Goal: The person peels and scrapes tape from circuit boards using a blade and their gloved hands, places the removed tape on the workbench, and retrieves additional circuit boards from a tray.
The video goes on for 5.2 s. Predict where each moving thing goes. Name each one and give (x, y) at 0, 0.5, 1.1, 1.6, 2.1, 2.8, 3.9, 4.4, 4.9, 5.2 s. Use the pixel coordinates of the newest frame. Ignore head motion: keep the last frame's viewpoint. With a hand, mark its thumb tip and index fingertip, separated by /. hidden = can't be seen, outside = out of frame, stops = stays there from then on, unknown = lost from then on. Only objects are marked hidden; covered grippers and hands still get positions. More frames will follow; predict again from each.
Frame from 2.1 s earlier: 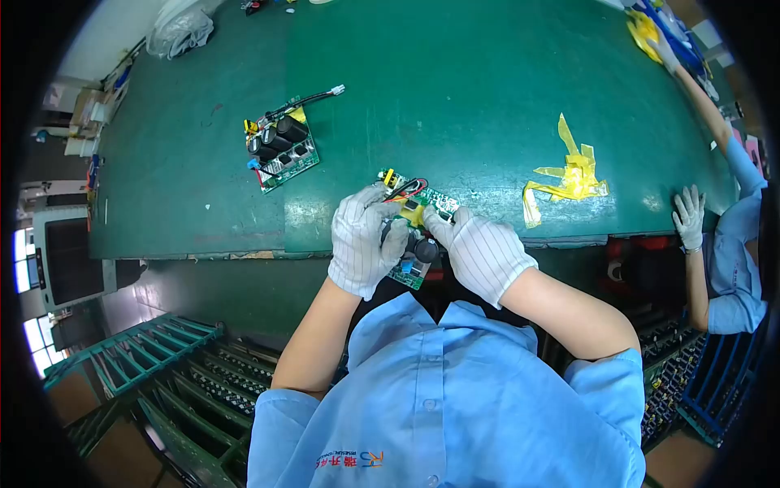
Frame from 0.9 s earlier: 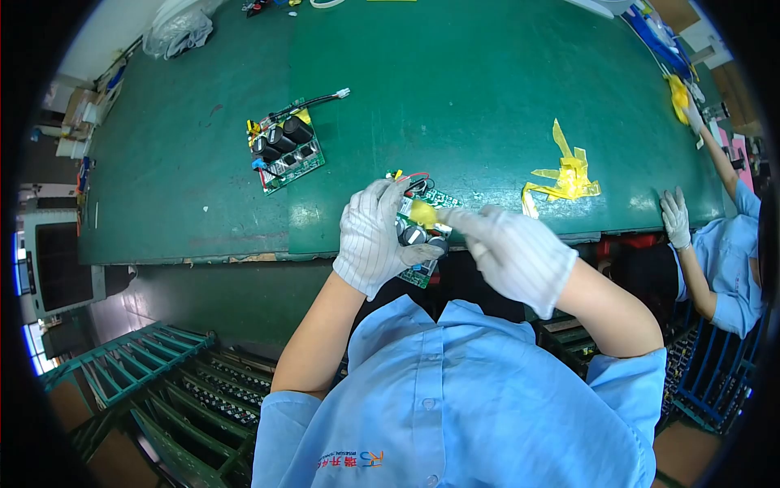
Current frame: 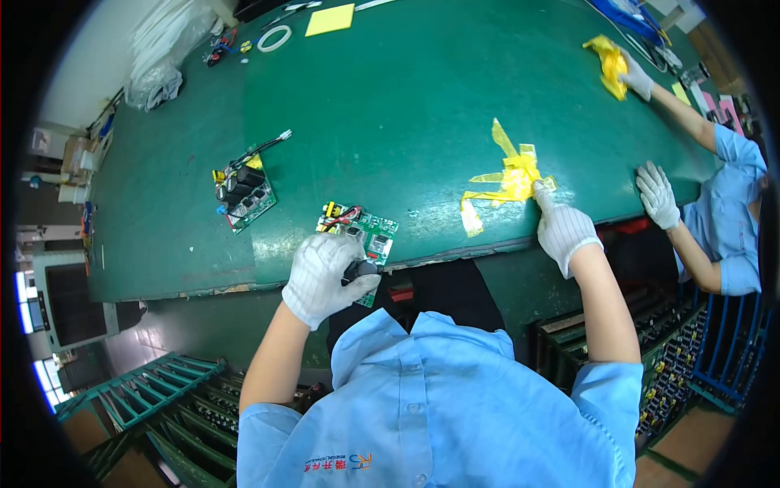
small green circuit board with capacitors and cable: (355, 250) (345, 243) (339, 255) (336, 259) (336, 259) (344, 257) (341, 259) (345, 258) (340, 263) (340, 261)
small metal blade: hidden (539, 247) (360, 256) (353, 250) (355, 253) hidden hidden hidden (356, 263) (358, 260)
left hand: (363, 279)/(361, 248) (338, 233)/(350, 226) (302, 233)/(342, 222) (317, 239)/(342, 231) (314, 240)/(339, 233) (299, 237)/(332, 227) (296, 242)/(338, 228) (298, 233)/(333, 223) stops
right hand: (549, 216)/(539, 182) (536, 261)/(545, 239) (374, 268)/(367, 253) (366, 260)/(359, 251) (368, 260)/(358, 239) (416, 247)/(396, 225) (539, 205)/(541, 177) (512, 248)/(527, 211) (370, 271)/(366, 260) (368, 270)/(367, 262)

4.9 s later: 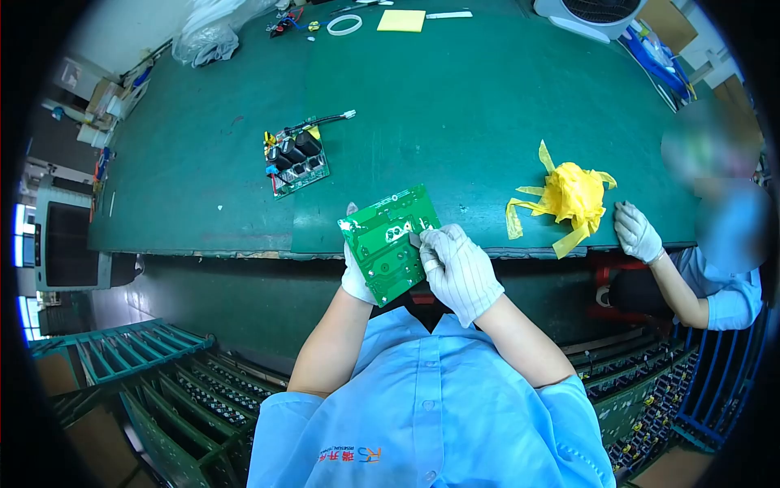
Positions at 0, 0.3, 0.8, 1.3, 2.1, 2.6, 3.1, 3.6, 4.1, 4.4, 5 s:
small green circuit board with capacitors and cable: (391, 242) (391, 239) (393, 241) (394, 239) (395, 245) (399, 245) (405, 230) (630, 141) (704, 154) (682, 173) (717, 214)
small metal blade: (416, 240) (417, 238) (416, 239) (417, 239) (429, 227) (519, 217) (582, 210) (622, 206) stops
left hand: (347, 208)/(398, 201) (349, 205)/(398, 199) (354, 206)/(398, 203) (355, 209)/(389, 205) (351, 210)/(401, 203) (346, 207)/(407, 201) (357, 198)/(405, 190) (481, 74)/(513, 87) (667, 121)/(649, 108) (672, 155)/(654, 141) (340, 109)/(331, 88)
right hand: (427, 250)/(427, 239) (425, 249)/(426, 241) (427, 249)/(425, 238) (424, 250)/(426, 242) (443, 245)/(435, 217) (561, 212)/(561, 204) (595, 232)/(583, 219) (618, 210)/(627, 198) (622, 214)/(631, 205) (624, 215)/(634, 205) (620, 213)/(628, 201)

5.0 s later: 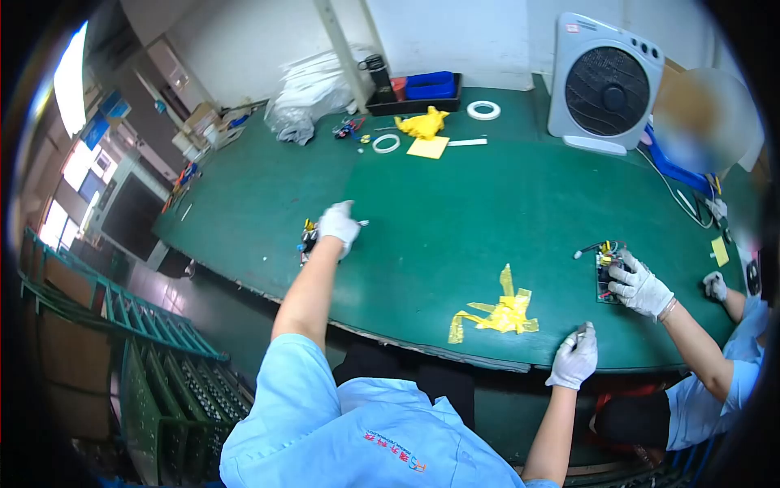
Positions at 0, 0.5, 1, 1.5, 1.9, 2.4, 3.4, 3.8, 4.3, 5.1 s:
small green circuit board with capacitors and cable: (314, 242) (324, 244) (377, 310) (378, 312) (379, 313) (380, 313) (376, 312) (377, 308) (353, 317) (364, 321)
small metal blade: (581, 333) (494, 340) (397, 337) (393, 335) hidden hidden hidden hidden (405, 345) (376, 321)
short strip of yellow tape: hidden (338, 230) (394, 317) (395, 317) (396, 316) (394, 313) (529, 312) (525, 332) stops
left hand: (351, 219)/(351, 202) (324, 244)/(326, 233) (367, 320)/(379, 314) (370, 317)/(379, 313) (371, 318)/(378, 313) (374, 321)/(381, 310) (367, 320)/(391, 295) (380, 333)/(388, 314) (331, 277)/(362, 278) (347, 290)/(379, 296)
right hand: (576, 334)/(588, 323) (566, 341)/(582, 331) (399, 350)/(405, 338) (394, 346)/(400, 343) (398, 345)/(405, 328) (398, 340)/(400, 322) (521, 351)/(530, 332) (492, 379)/(507, 358) (400, 359)/(411, 345) (379, 331)/(384, 325)

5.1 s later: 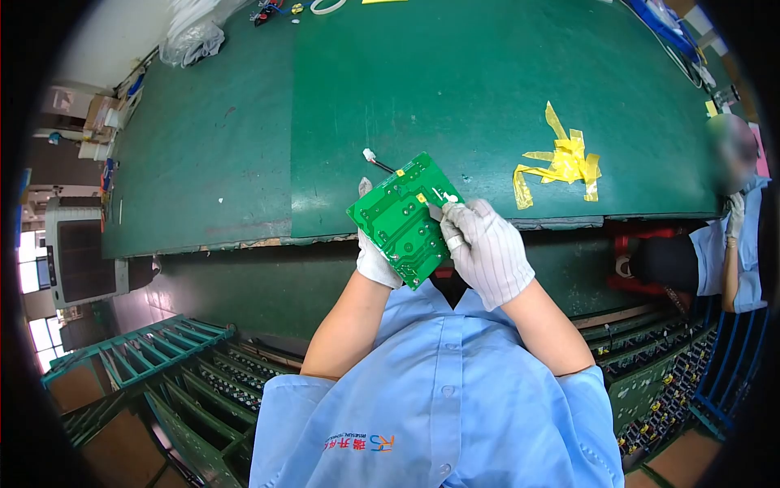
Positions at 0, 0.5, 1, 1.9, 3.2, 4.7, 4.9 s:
small green circuit board with capacitors and cable: (406, 220) (403, 220) (409, 222) (409, 222) (416, 126) (625, 104) (625, 104)
small metal blade: (435, 212) (429, 212) hidden hidden (633, 217) hidden hidden
left hand: (360, 184)/(417, 175) (359, 185)/(414, 178) (361, 183)/(428, 175) (362, 184)/(420, 172) (386, 106)/(410, 87) (261, 203)/(241, 201) (270, 361)/(260, 369)
right hand: (447, 226)/(449, 214) (443, 221)/(441, 207) (455, 196)/(434, 174) (429, 194)/(409, 169) (632, 227)/(641, 207) (524, 237)/(526, 205) (463, 250)/(462, 216)

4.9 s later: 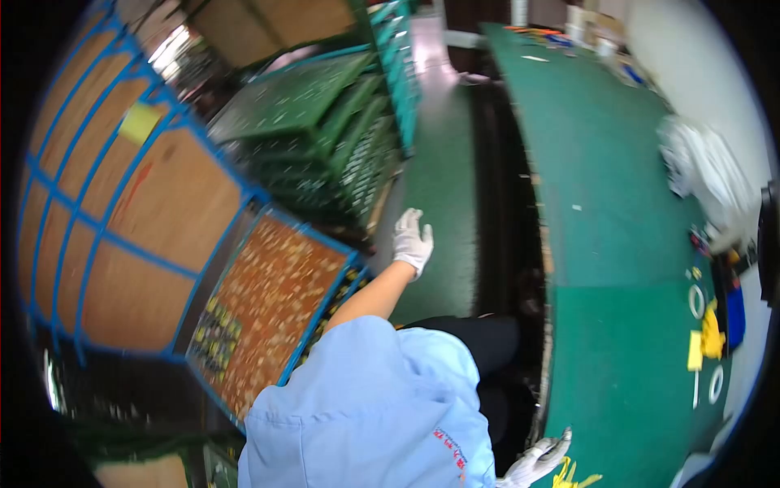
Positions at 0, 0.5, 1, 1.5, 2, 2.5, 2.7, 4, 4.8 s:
large long circuit board with capacitors: hidden (213, 319) (221, 318) (263, 316) (350, 306) (518, 274) (563, 376) (584, 428) (596, 417)
small metal blade: hidden hidden hidden hidden (473, 371) (516, 439) (525, 469) (540, 474) (536, 435)
long strip of yellow tape: hidden hidden hidden hidden hidden hidden (583, 374) (567, 447) (615, 397)
left hand: (427, 227)/(417, 213) (239, 342)/(228, 345) (226, 328)/(222, 336) (258, 300)/(258, 303) (293, 270)/(298, 270) (465, 258)/(466, 243) (541, 328)/(562, 326) (569, 423)/(576, 423) (583, 435)/(584, 442)
right hand: (551, 437)/(563, 431) (470, 341)/(487, 326) (427, 331)/(441, 310) (407, 343)/(423, 325) (470, 380)/(481, 370) (512, 433)/(534, 427) (517, 465)/(537, 464) (528, 473)/(542, 479) (522, 442)/(532, 442)

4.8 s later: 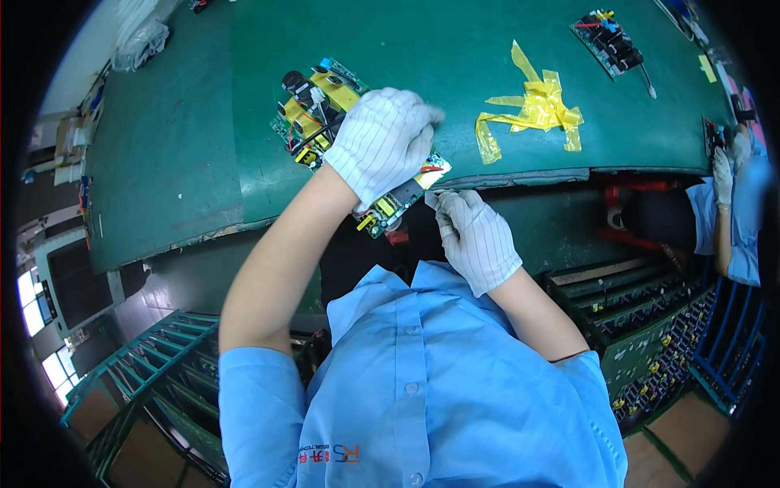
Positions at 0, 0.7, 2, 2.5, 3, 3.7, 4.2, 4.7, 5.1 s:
large long circuit board with capacitors: (360, 146) (363, 147) (346, 144) stops
small metal blade: (433, 199) (433, 194) (411, 169) hidden hidden hidden hidden hidden hidden
long strip of yellow tape: (341, 95) (342, 92) (382, 135) (365, 138) (346, 126) (327, 124) (320, 112) (306, 113) (302, 107)
left hand: (419, 127)/(436, 117) (418, 124)/(444, 104) (355, 89)/(352, 71) (334, 73)/(326, 57) (326, 70)/(324, 54) (310, 63)/(311, 41) (271, 58)/(296, 41) (276, 55)/(295, 41) (263, 61)/(295, 40)
right hand: (446, 218)/(444, 204) (444, 213)/(446, 192) (425, 182)/(407, 154) (419, 188)/(395, 161) (398, 189)/(371, 155) (394, 174)/(365, 142) (404, 166)/(372, 135) (376, 156)/(347, 127) (385, 152)/(355, 123)

